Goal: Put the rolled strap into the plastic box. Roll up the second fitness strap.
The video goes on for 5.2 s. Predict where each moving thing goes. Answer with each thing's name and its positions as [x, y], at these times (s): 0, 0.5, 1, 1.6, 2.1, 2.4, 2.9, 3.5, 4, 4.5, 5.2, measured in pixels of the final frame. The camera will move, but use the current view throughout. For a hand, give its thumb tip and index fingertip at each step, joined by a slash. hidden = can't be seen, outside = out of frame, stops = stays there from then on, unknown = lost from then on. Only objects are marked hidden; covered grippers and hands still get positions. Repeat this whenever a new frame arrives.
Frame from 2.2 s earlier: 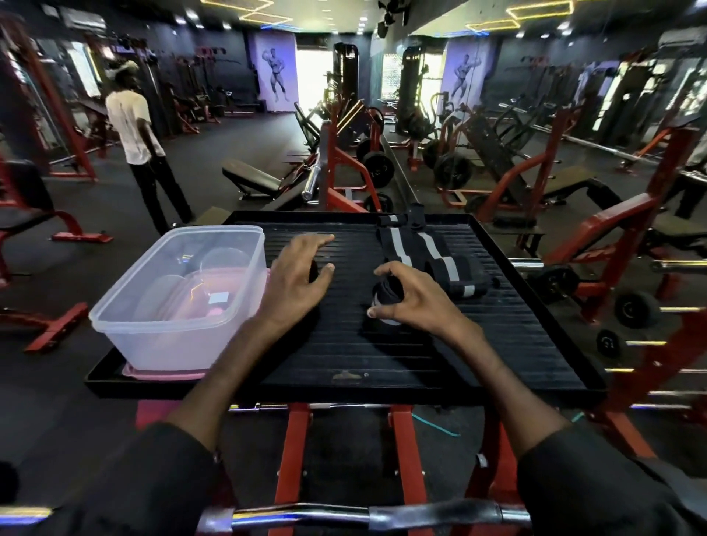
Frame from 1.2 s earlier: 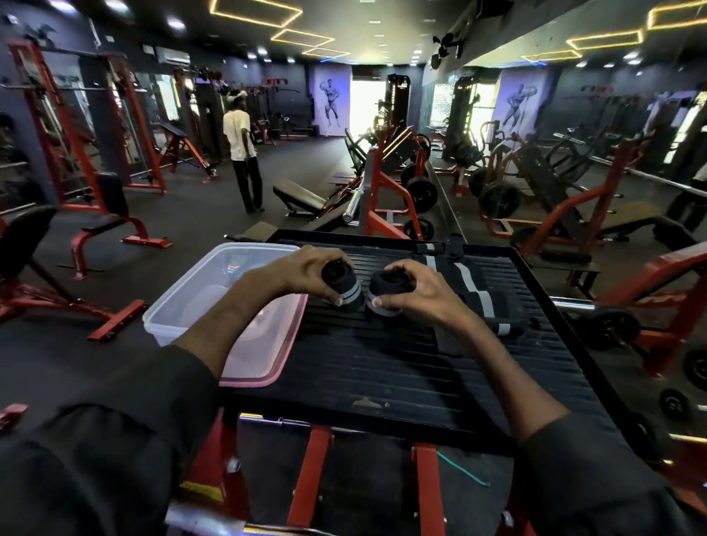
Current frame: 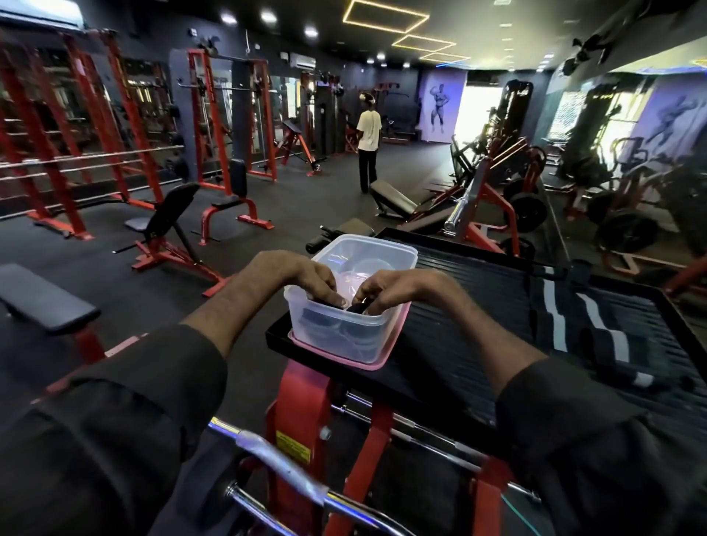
rolled black strap with grey stripe: [323, 318] [329, 305] stops
black fitness strap with grey stripe: [553, 315] [553, 315] [553, 315] [553, 315] [596, 328] [590, 332] [556, 369] [537, 388] [530, 379] [521, 387] [540, 359]
black fitness strap with grey stripe: [609, 337] [609, 337] [609, 337] [611, 334] [619, 343] [628, 336] [635, 392] [626, 419] stops
left hand: [346, 309]/[328, 306] [412, 273]/[409, 269] [544, 319]/[550, 313] [544, 332]/[524, 345] [568, 329]/[550, 332] [576, 328]/[562, 324] [543, 363]/[537, 360] [506, 344]/[504, 352] [515, 307]/[519, 304] [525, 316]/[516, 299] [551, 315]/[552, 325]
right hand: [370, 315]/[356, 310] [429, 273]/[420, 268] [633, 358]/[622, 338] [648, 383]/[648, 352] [643, 390]/[639, 377] [648, 386]/[659, 381] [663, 464]/[665, 456] [623, 384]/[607, 361] [561, 321]/[552, 305] [538, 316]/[537, 302] [578, 272]/[579, 263]

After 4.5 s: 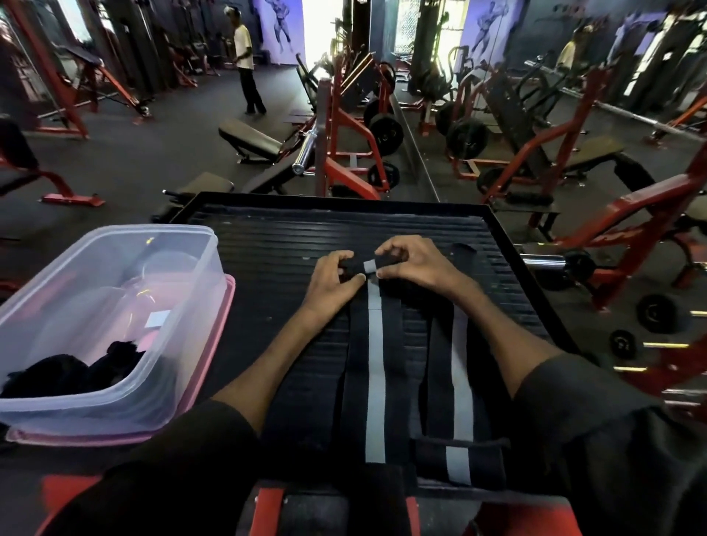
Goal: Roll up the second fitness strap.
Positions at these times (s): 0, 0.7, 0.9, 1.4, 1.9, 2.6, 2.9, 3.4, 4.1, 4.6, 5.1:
black fitness strap with grey stripe: [376, 359] [379, 337] [382, 334] [387, 298] [355, 419] [358, 396] stops
left hand: [366, 278]/[356, 258] [384, 279]/[388, 288] [388, 300]/[394, 302] [410, 212]/[427, 193] [355, 375]/[361, 360] [354, 300]/[356, 283] [349, 298]/[347, 281] [350, 295]/[349, 278] [347, 318]/[353, 301] [348, 313]/[347, 291] [348, 317]/[358, 303]
right hand: [379, 274]/[377, 257] [400, 222]/[401, 210] [406, 202]/[409, 189] [424, 61]/[423, 43] [382, 265]/[382, 257] [380, 287]/[380, 280] [373, 303]/[375, 289] [367, 279]/[365, 293] [368, 318]/[364, 299] [366, 293]/[364, 298] [367, 313]/[364, 299]

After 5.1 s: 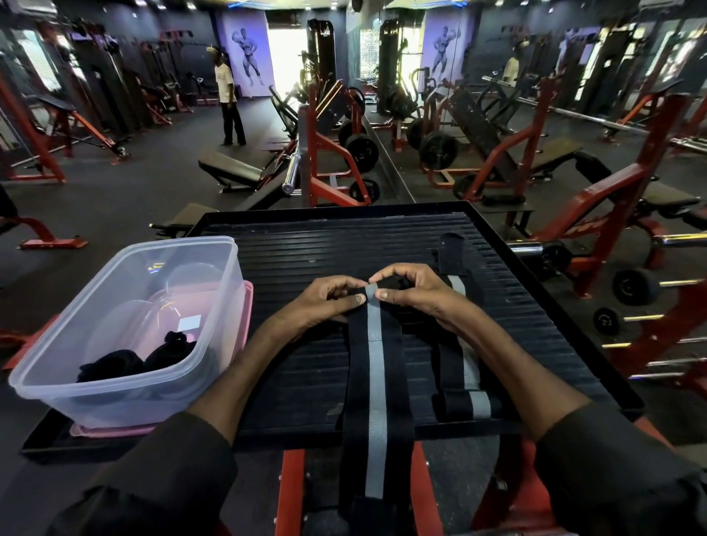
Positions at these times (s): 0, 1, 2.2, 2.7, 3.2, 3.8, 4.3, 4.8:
black fitness strap with grey stripe: [377, 370] [379, 367] [377, 374] [381, 383] [378, 382] [377, 389] [377, 396] [370, 398]
left hand: [362, 301]/[369, 288] [366, 306]/[365, 285] [366, 329]/[364, 301] [376, 341]/[379, 325] [372, 348]/[369, 316] [364, 356]/[369, 332] [368, 371]/[363, 333] [363, 381]/[363, 336]
right hand: [379, 294]/[374, 284] [377, 286]/[377, 300] [380, 311]/[374, 305] [391, 341]/[382, 316] [389, 319]/[383, 303] [385, 345]/[380, 322] [389, 360]/[376, 326] [383, 353]/[377, 355]

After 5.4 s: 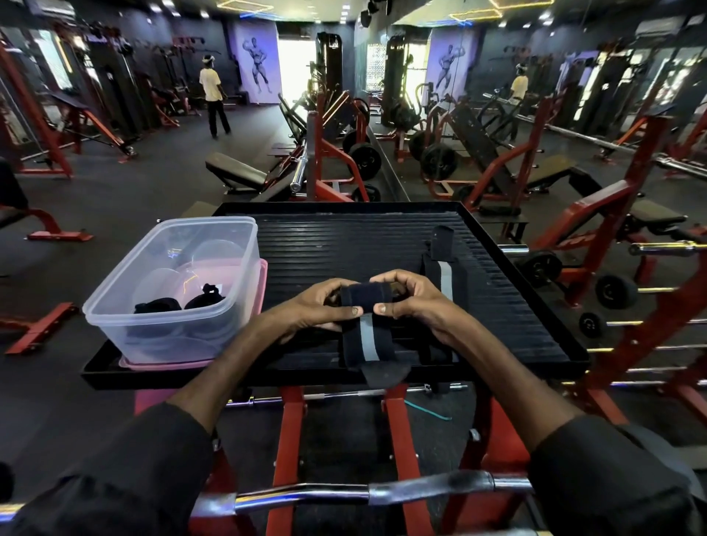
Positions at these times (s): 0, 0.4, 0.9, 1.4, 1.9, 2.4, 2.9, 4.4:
black fitness strap with grey stripe: [367, 317] [367, 310] [365, 298] [368, 297] [369, 294] [376, 292] [376, 292] [327, 275]
left hand: [360, 313]/[363, 290] [359, 323]/[361, 290] [360, 304]/[361, 270] [362, 315]/[357, 280] [363, 314]/[363, 277] [365, 318]/[362, 281] [368, 320]/[367, 276] [281, 262]/[276, 247]
right hand: [379, 313]/[375, 287] [378, 303]/[374, 283] [376, 286]/[371, 281] [386, 301]/[371, 267] [377, 290]/[373, 277] [386, 311]/[375, 272] [384, 298]/[378, 275] [308, 289]/[330, 266]

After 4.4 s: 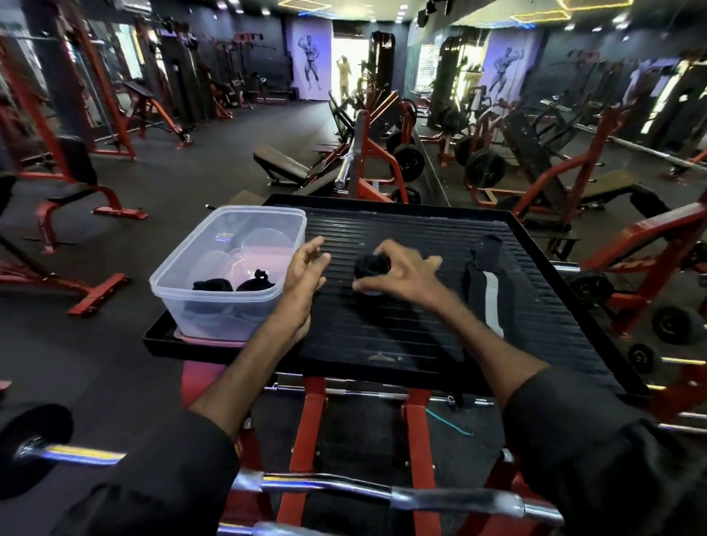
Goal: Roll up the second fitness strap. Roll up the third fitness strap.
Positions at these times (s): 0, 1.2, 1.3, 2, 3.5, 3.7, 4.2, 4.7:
black fitness strap with grey stripe: [490, 298] [516, 312] [519, 308] [533, 183] [466, 338] [463, 342] stops
left hand: [330, 255]/[326, 240] [445, 280]/[460, 261] [443, 280]/[457, 260] [526, 197]/[525, 165] [465, 271]/[476, 279] [463, 265]/[467, 267] [454, 271]/[454, 285] [458, 270]/[457, 281]
right hand: [353, 285]/[375, 265] [501, 379]/[493, 365] [499, 374]/[500, 359] [539, 35]/[575, 26] [486, 270]/[483, 256] [485, 276]/[480, 261] [476, 267]/[471, 253] [471, 265]/[465, 263]

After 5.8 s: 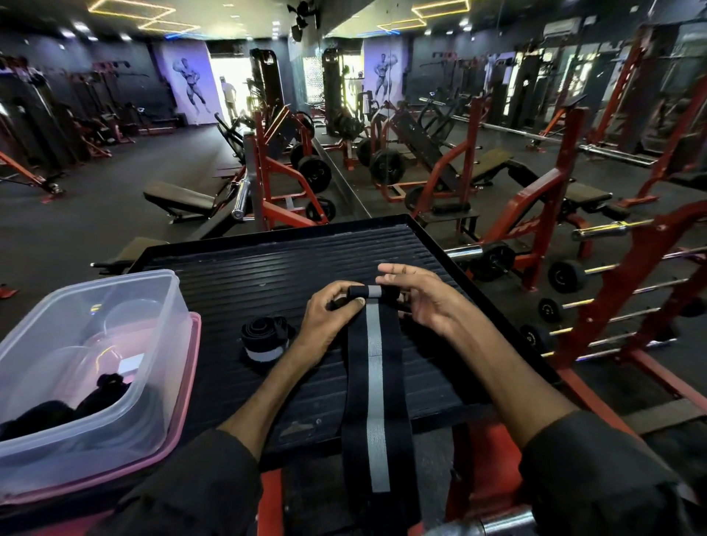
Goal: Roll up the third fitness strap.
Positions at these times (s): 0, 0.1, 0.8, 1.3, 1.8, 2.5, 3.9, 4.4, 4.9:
black fitness strap with grey stripe: [376, 376] [375, 376] [379, 383] [379, 386] [381, 389] [379, 390] [391, 382] [385, 357] [385, 345]
left hand: [362, 301]/[365, 292] [362, 301]/[365, 292] [368, 316]/[369, 302] [370, 331]/[368, 309] [369, 344]/[371, 321] [370, 358]/[373, 333] [378, 353]/[371, 324] [375, 340]/[372, 308] [383, 360]/[379, 333]
right hand: [382, 284]/[376, 271] [380, 283]/[374, 280] [386, 321]/[382, 304] [383, 306]/[379, 307] [378, 338]/[376, 319] [382, 339]/[382, 337] [393, 326]/[380, 306] [384, 304]/[381, 317] [394, 343]/[387, 317]

